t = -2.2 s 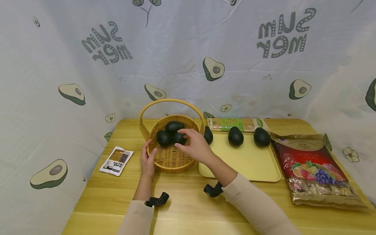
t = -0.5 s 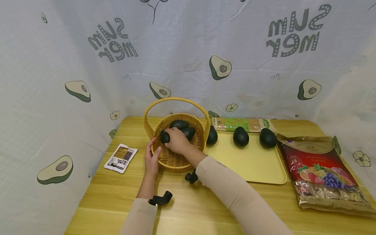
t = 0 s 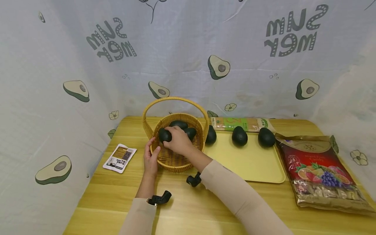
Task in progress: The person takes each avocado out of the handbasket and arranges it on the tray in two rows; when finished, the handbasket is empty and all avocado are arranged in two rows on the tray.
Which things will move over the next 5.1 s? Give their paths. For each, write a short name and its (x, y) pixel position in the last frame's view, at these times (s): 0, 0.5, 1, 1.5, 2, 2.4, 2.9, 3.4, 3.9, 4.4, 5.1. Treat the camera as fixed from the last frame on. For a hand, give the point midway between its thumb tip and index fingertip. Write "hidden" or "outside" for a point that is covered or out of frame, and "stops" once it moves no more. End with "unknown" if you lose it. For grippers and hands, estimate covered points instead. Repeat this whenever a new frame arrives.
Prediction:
dark green avocado: (165, 135) (172, 134) (186, 140) (210, 150) (214, 157) (212, 162) (209, 163) stops
dark green avocado: (189, 134) (189, 134) (189, 134) (189, 134) (189, 134) (189, 134) (189, 134) (189, 134) (189, 134) (185, 136) (182, 141)
right hand: (170, 136) (177, 134) (193, 141) (217, 153) (222, 159) (219, 163) (217, 164) (217, 155) (200, 143) (188, 133) (186, 138)

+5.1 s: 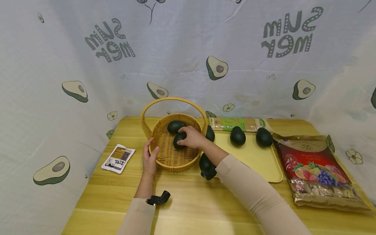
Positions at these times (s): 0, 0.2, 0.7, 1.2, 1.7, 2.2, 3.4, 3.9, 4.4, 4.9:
dark green avocado: (180, 141) (179, 142) (179, 143) (180, 144) (179, 143) (180, 141) (222, 148) (237, 155) (242, 165) (242, 166)
right hand: (184, 138) (183, 141) (183, 142) (182, 142) (182, 142) (184, 139) (228, 147) (243, 152) (248, 162) (248, 162)

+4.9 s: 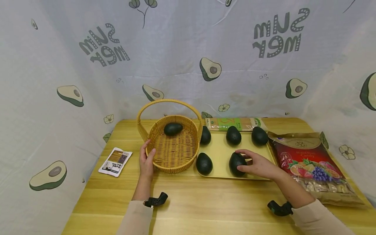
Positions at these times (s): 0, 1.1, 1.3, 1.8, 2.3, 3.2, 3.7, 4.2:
right hand: (244, 161) (221, 145) (207, 140) (183, 128) (177, 123) (174, 128) (175, 129) (177, 129)

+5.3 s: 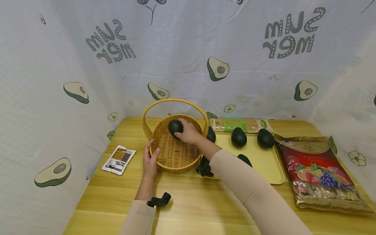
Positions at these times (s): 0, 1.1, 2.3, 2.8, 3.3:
dark green avocado: (176, 128) (196, 144) (268, 162) (276, 169) (276, 169)
right hand: (182, 126) (202, 143) (277, 160) (284, 166) (283, 167)

